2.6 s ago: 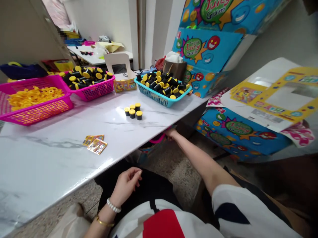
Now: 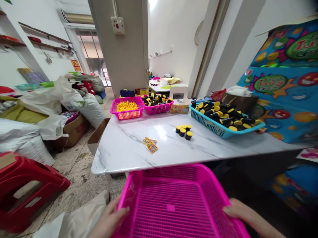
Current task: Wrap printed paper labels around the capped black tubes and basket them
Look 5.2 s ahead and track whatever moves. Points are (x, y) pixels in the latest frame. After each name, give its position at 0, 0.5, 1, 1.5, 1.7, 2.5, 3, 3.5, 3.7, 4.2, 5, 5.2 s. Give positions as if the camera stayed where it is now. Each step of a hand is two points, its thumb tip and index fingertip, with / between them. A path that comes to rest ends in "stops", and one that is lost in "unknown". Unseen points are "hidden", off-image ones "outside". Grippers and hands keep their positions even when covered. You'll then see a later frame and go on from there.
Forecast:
large pink plastic basket: (171, 205) (151, 217) (153, 208) (153, 195) stops
black tube with yellow cap: (189, 136) (189, 136) (189, 136) (189, 136) (189, 136) (189, 136) (189, 136) (190, 137) (189, 141) (166, 149) (165, 152) (164, 152)
left hand: (130, 208)/(133, 195) (117, 233)/(114, 222) (119, 206)/(116, 192) (125, 171)/(125, 166) (143, 156)/(142, 154) (150, 151)/(150, 156) (149, 149)/(152, 148) (150, 151)/(149, 154) (151, 150)/(151, 153) (153, 147)/(152, 151) stops
right hand: (209, 202)/(207, 210) (191, 175)/(199, 178) (163, 210)/(160, 198) (154, 149)/(156, 151) (154, 148)/(155, 151) (152, 145)/(153, 152) (155, 145)/(158, 154) (182, 135)/(186, 134) (183, 139)/(187, 134) (164, 147)/(164, 143) (161, 147)/(164, 147) (161, 150)/(163, 146)

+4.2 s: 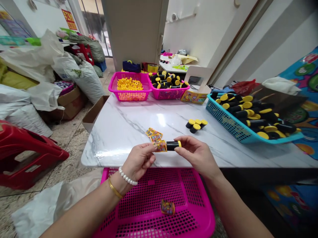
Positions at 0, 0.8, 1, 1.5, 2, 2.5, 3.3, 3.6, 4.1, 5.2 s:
black tube with yellow cap: (173, 145) (171, 148) (170, 148) (166, 161) (164, 161) (164, 163) (164, 174) (164, 176) (163, 184) (149, 208)
black tube with yellow cap: (195, 128) (195, 128) (195, 128) (195, 128) (195, 128) (195, 128) (195, 128) (195, 128) (195, 128) (182, 141)
yellow printed label sleeve: (160, 146) (161, 148) (161, 147) (159, 160) (160, 161) (160, 162) (162, 172) (163, 175) (163, 183) (148, 208)
left hand: (160, 145)/(158, 148) (160, 145)/(158, 147) (159, 145)/(158, 147) (166, 165)/(165, 157) (166, 167)/(167, 159) (164, 165)/(166, 160) (161, 164)/(163, 168) (163, 164)/(160, 173) (163, 169)/(163, 181) (155, 141)/(155, 141)
right hand: (175, 148)/(175, 141) (171, 147)/(174, 146) (170, 150)/(174, 145) (172, 167)/(168, 154) (169, 167)/(166, 158) (167, 168)/(165, 159) (168, 177)/(165, 169) (168, 179)/(165, 170) (168, 189)/(161, 186) (182, 144)/(184, 136)

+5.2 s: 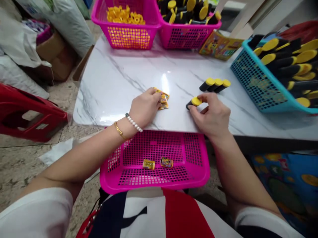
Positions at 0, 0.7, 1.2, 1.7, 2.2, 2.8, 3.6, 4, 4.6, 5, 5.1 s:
black tube with yellow cap: (194, 104) (196, 101) (196, 101) (196, 101) (196, 101) (196, 101) (196, 101) (196, 101) (189, 108) (181, 106) (180, 107)
yellow printed label sleeve: (162, 102) (175, 122) (167, 110) (167, 110) (165, 113) (169, 125) (167, 117) (167, 119) (159, 111) (163, 110) (163, 110)
left hand: (160, 101)/(160, 102) (166, 129)/(173, 117) (165, 109)/(164, 118) (163, 107)/(163, 113) (165, 113)/(164, 111) (166, 124)/(166, 115) (163, 121)/(165, 121) (164, 120)/(162, 121) (157, 112)/(153, 115) (160, 111)/(155, 113) (160, 110)/(155, 113)
right hand: (193, 106)/(198, 97) (176, 121)/(175, 124) (170, 105)/(166, 111) (171, 106)/(169, 114) (166, 114)/(164, 115) (168, 127)/(166, 124) (172, 117)/(171, 124) (170, 120)/(169, 127) (192, 104)/(190, 97) (183, 106)/(183, 100) (181, 108)/(183, 102)

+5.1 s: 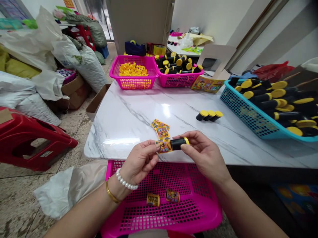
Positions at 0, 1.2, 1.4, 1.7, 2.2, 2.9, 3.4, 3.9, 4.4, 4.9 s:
black tube with yellow cap: (179, 143) (178, 150) (180, 150) (170, 157) (167, 158) (168, 179) (166, 179) (157, 185) (149, 189) (149, 189)
black tube with yellow cap: (202, 116) (202, 116) (202, 116) (202, 116) (202, 116) (202, 116) (202, 116) (203, 115) (194, 125) (185, 133)
yellow printed label sleeve: (164, 146) (168, 148) (172, 148) (165, 156) (167, 158) (168, 178) (166, 178) (158, 184) (149, 189) (149, 189)
left hand: (162, 145)/(157, 147) (160, 147)/(161, 148) (165, 154)/(163, 141) (171, 159)/(171, 151) (165, 154)/(165, 156) (166, 162)/(166, 174) (165, 164)/(167, 179) (176, 197)/(171, 173) (162, 135)/(162, 133) (168, 132)/(172, 134)
right hand: (181, 145)/(181, 138) (177, 155)/(181, 144) (177, 158)/(182, 145) (177, 162)/(174, 150) (174, 166)/(170, 154) (173, 186)/(169, 180) (172, 187)/(165, 183) (203, 127)/(201, 120) (194, 126)/(191, 122) (188, 136)/(185, 128)

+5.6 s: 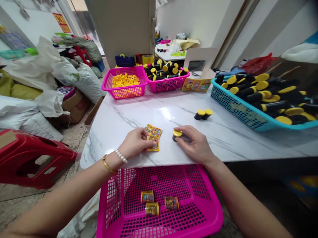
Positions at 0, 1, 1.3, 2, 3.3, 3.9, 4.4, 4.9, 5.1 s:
black tube with yellow cap: (177, 135) (175, 137) (175, 137) (175, 137) (168, 135) (166, 120) (158, 101) (154, 105) (153, 105)
yellow printed label sleeve: (153, 141) (156, 172) (156, 177) (154, 175) (154, 140) (155, 120) (152, 101) (150, 104) (150, 104)
left hand: (156, 142)/(148, 139) (147, 181)/(153, 172) (155, 177)/(154, 177) (143, 178)/(148, 175) (151, 139)/(152, 141) (151, 116)/(152, 117) (149, 97)/(149, 100) (157, 105)/(156, 105) (158, 105)/(156, 105)
right hand: (179, 137)/(174, 130) (165, 169)/(161, 169) (158, 169)/(159, 175) (159, 167)/(165, 180) (170, 137)/(170, 131) (165, 122)/(167, 114) (159, 101)/(163, 98) (155, 109)/(155, 103) (157, 108)/(157, 103)

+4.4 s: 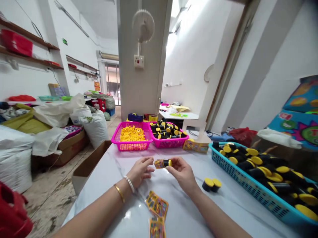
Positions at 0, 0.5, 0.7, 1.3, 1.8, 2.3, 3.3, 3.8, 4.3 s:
black tube with yellow cap: (165, 163) (161, 167) (161, 168) (163, 168) (162, 168) (159, 171) (163, 177) (180, 205) outside
yellow printed label sleeve: (160, 164) (157, 167) (158, 168) (161, 168) (159, 168) (155, 169) (161, 177) (178, 205) outside
left hand: (157, 158)/(155, 160) (166, 170)/(163, 167) (166, 171)/(163, 168) (163, 165)/(163, 164) (162, 166)/(161, 169) (162, 166)/(163, 170) (163, 164)/(167, 182) (179, 192)/(181, 214) (178, 189)/(177, 197)
right hand: (167, 166)/(170, 161) (163, 173)/(162, 165) (165, 173)/(164, 166) (166, 173)/(167, 166) (163, 174)/(165, 168) (163, 173)/(163, 170) (164, 181)/(165, 176) (186, 210)/(183, 200) outside

